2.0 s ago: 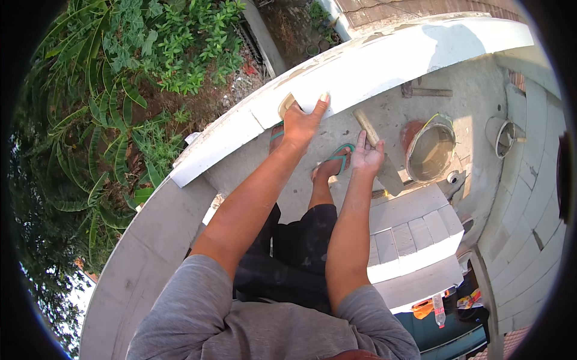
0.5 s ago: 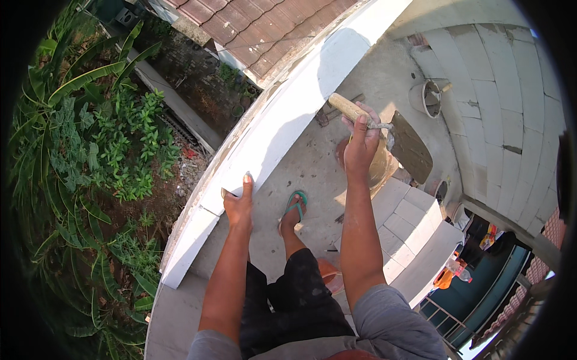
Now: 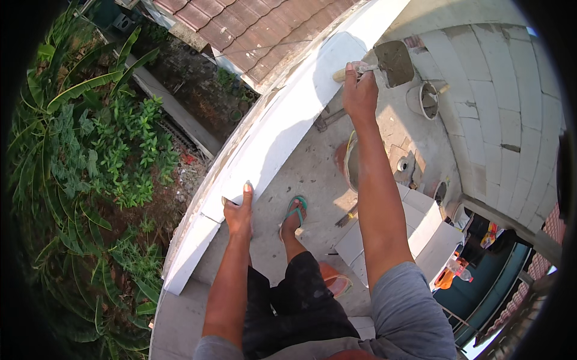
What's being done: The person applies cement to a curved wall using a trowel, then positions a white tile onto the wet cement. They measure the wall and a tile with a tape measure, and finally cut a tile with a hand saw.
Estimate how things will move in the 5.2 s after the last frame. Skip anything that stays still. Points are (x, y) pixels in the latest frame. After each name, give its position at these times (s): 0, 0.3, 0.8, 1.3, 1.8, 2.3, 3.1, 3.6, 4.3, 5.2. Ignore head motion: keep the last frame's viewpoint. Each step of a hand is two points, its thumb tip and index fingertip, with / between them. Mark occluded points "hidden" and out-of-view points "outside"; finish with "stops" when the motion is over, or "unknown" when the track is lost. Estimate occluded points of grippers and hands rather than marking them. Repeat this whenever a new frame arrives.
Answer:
steel trowel with wooden handle: (377, 67) (387, 66) (367, 184) (351, 213) (356, 207) (385, 186) (356, 116) (394, 156) (332, 203) (332, 221)
orange mortar bucket with yellow handle: (352, 162) (352, 162) (352, 162) (352, 162) (352, 162) (352, 162) (364, 161) (364, 165) (309, 201) (305, 200)
left hand: (248, 186)/(234, 191) (249, 187)/(234, 192) (242, 185)/(237, 188) (222, 182)/(215, 187) (224, 180)/(209, 182) (239, 204)/(225, 205) (278, 294)/(258, 288) (284, 300)/(265, 292) (278, 308)/(264, 298) (285, 309)/(271, 301)
right hand: (351, 66)/(355, 66) (359, 64)/(363, 70) (359, 179)/(353, 184) (350, 216)/(343, 222) (345, 216)/(355, 214) (369, 189)/(367, 189) (349, 136)/(359, 125) (379, 165)/(381, 163) (318, 223)/(322, 214) (337, 220)/(341, 223)

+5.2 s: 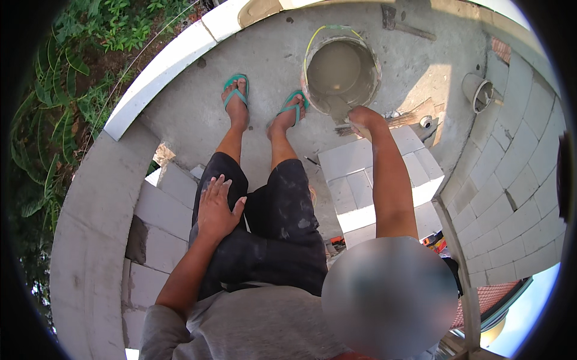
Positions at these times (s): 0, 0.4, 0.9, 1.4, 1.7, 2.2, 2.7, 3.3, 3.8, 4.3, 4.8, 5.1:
steel trowel with wooden handle: (345, 117) (357, 91) (328, 79) (356, 85) (372, 99) (296, 91) (120, 117) (142, 96) (172, 77) (197, 75) (176, 112) (131, 136)
left hand: (242, 199)/(227, 181) (239, 199)/(225, 182) (244, 203)/(230, 188) (248, 203)/(233, 188) (242, 220)/(221, 205) (241, 211)/(227, 200) (229, 217)/(221, 206) (224, 219)/(217, 209) (226, 219)/(219, 208) stops
right hand: (352, 119)/(354, 125) (351, 101)/(358, 105) (328, 86)/(324, 92) (354, 95)/(355, 98) (374, 110)/(375, 112) (300, 103)/(312, 102) (128, 120)/(132, 111) (152, 103)/(150, 95) (180, 86)/(177, 78) (197, 84)/(201, 76) (178, 132)/(187, 129) (129, 146)/(139, 150)

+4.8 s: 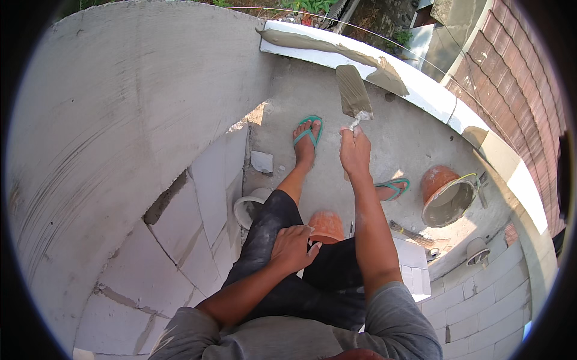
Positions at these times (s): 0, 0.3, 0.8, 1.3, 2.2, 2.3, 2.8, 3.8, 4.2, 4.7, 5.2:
steel trowel with wooden handle: (359, 112) (294, 68) (318, 75) (394, 108) (444, 207) (444, 213) (433, 195) (420, 215) (400, 235) (446, 160) (453, 139)
right hand: (342, 128)/(344, 133) (279, 74)/(277, 89) (301, 77)/(299, 91) (383, 108)/(377, 119) (438, 209)/(432, 211) (440, 216)/(436, 220) (431, 198)/(424, 203) (417, 222)/(410, 222) (399, 240)/(392, 242) (436, 176)/(438, 176) (443, 148)/(448, 150)

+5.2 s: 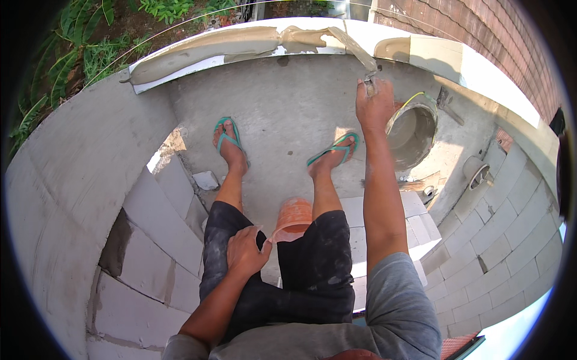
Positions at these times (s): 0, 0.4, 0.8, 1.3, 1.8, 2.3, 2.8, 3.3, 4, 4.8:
steel trowel with wooden handle: (368, 67) (356, 66) (336, 104) (307, 69) (399, 75) (347, 68) (250, 84) (248, 107) (172, 90) (181, 86)
right hand: (360, 82)/(368, 81) (341, 72)/(355, 74) (324, 112)/(333, 115) (304, 79)/(308, 97) (394, 80)/(392, 89) (350, 73)/(337, 83) (259, 89)/(256, 105) (256, 113)/(254, 125) (171, 109)/(184, 108) (175, 109)/(190, 105)

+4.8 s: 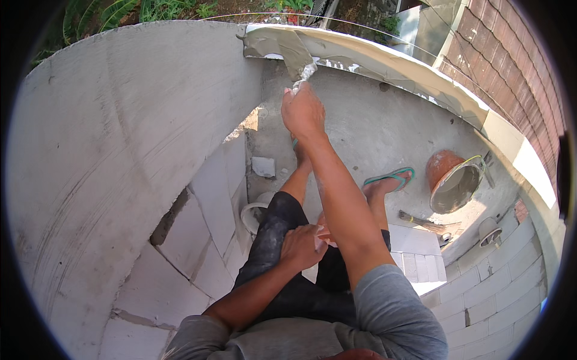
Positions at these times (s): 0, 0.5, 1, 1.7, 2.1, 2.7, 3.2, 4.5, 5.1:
steel trowel with wooden handle: (302, 72) (432, 126) (432, 168) (449, 196) (448, 178) (447, 199) (441, 207) (494, 168) (474, 148)
right hand: (290, 91)/(302, 93) (422, 129)/(417, 136) (427, 175)/(421, 177) (442, 205)/(448, 204) (443, 187)/(448, 184) (438, 200)/(437, 204) (432, 207)/(429, 211) (482, 174)/(481, 165) (463, 153)/(460, 154)

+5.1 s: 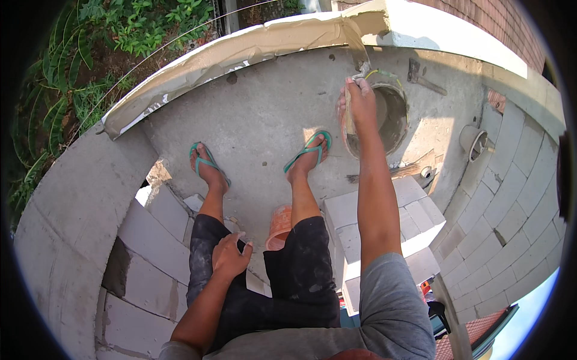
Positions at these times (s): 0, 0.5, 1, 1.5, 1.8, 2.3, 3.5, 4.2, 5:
steel trowel with wooden handle: (360, 67) (382, 132) (371, 122) (379, 144) (382, 144) (380, 68) (356, 63) (390, 68) (355, 57)
right hand: (348, 82)/(346, 86) (377, 146)/(386, 143) (369, 135)/(375, 129) (367, 152)/(371, 155) (368, 151)/(372, 153) (361, 84)/(359, 79) (339, 75)/(338, 78) (376, 82)/(368, 76) (341, 68)/(336, 73)

